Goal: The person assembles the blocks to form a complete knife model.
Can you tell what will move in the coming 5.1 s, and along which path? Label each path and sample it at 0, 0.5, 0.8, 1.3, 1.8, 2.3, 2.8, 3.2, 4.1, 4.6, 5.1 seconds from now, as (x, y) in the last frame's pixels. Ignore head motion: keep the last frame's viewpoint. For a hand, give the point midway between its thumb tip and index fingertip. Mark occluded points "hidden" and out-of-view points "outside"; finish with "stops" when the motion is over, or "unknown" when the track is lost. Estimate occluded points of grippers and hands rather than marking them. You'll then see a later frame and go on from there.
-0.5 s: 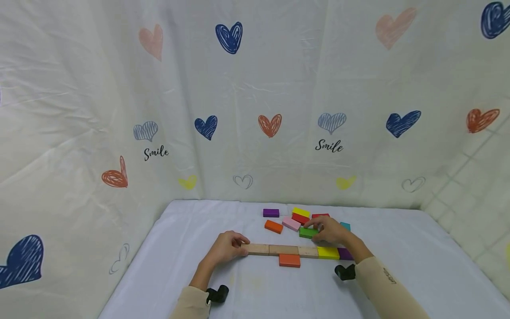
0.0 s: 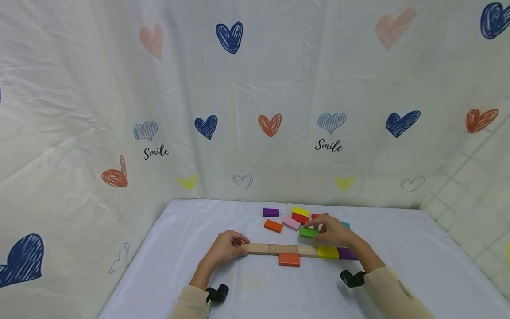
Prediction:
green rectangular block: (308, 233) (314, 246) (315, 255) (313, 260) stops
right hand: (316, 235) (320, 248) (320, 257) (319, 262) (317, 264) (320, 264) (319, 264) (319, 264) (320, 262) (322, 242) (311, 225)

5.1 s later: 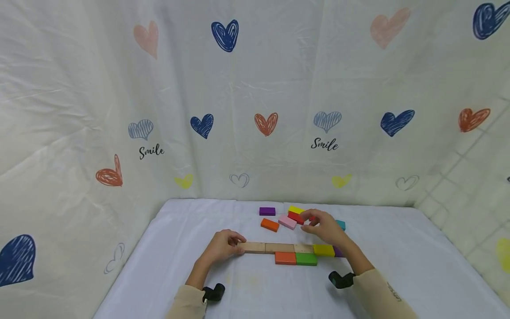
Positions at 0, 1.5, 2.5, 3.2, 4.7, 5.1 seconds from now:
pink rectangular block: (287, 222) (287, 225) (300, 229) (321, 252) (329, 261) (328, 261)
right hand: (307, 224) (293, 226) (308, 231) (328, 253) (336, 264) (336, 263)

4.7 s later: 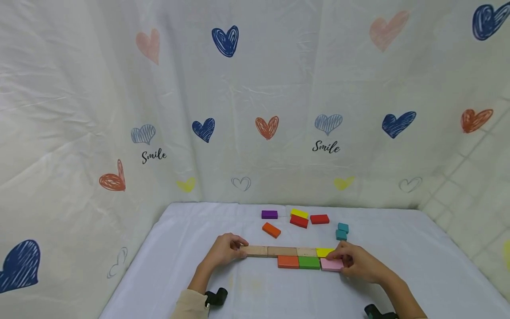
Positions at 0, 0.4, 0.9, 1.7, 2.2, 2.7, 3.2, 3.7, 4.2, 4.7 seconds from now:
right hand: (339, 267) (339, 266) (339, 266) (339, 266) (349, 249) (354, 238) (350, 236) (347, 237) (346, 238) (352, 239)

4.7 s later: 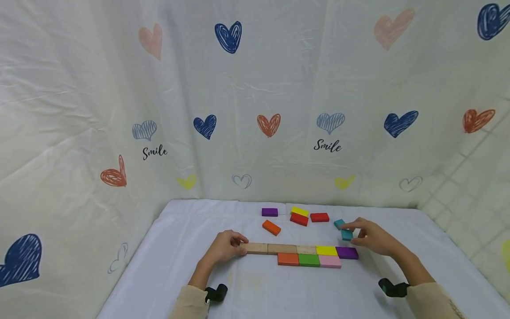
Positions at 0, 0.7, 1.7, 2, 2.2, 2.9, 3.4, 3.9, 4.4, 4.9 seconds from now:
small teal block: (347, 235) (351, 255) (347, 262) stops
right hand: (352, 237) (356, 257) (353, 264) (354, 264) (354, 264) (353, 265) (353, 262) (340, 234) (318, 221) (311, 223)

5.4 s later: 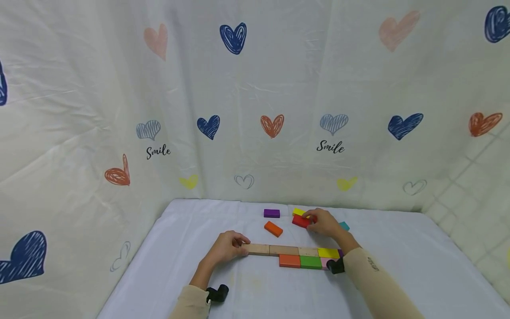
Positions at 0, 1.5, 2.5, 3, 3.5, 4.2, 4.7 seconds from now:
red rectangular block: (301, 222) (309, 247) (295, 271) (292, 272) stops
right hand: (311, 225) (317, 250) (305, 273) (302, 275) (302, 274) (302, 274) (302, 254)

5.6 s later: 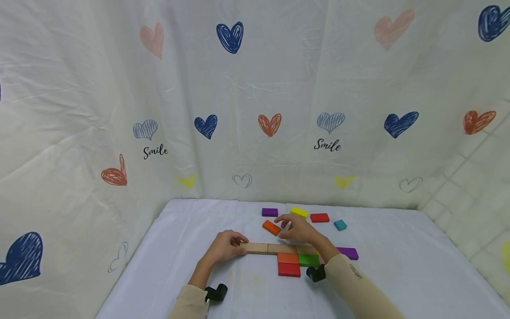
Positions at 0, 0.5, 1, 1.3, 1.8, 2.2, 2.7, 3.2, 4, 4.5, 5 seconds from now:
orange rectangular block: (272, 228) (271, 227) (277, 231) (281, 231) (289, 235) (297, 244) (308, 258) (313, 268) stops
right hand: (283, 230) (280, 229) (284, 233) (289, 233) (297, 237) (306, 246) (317, 260) (321, 269) (321, 273) stops

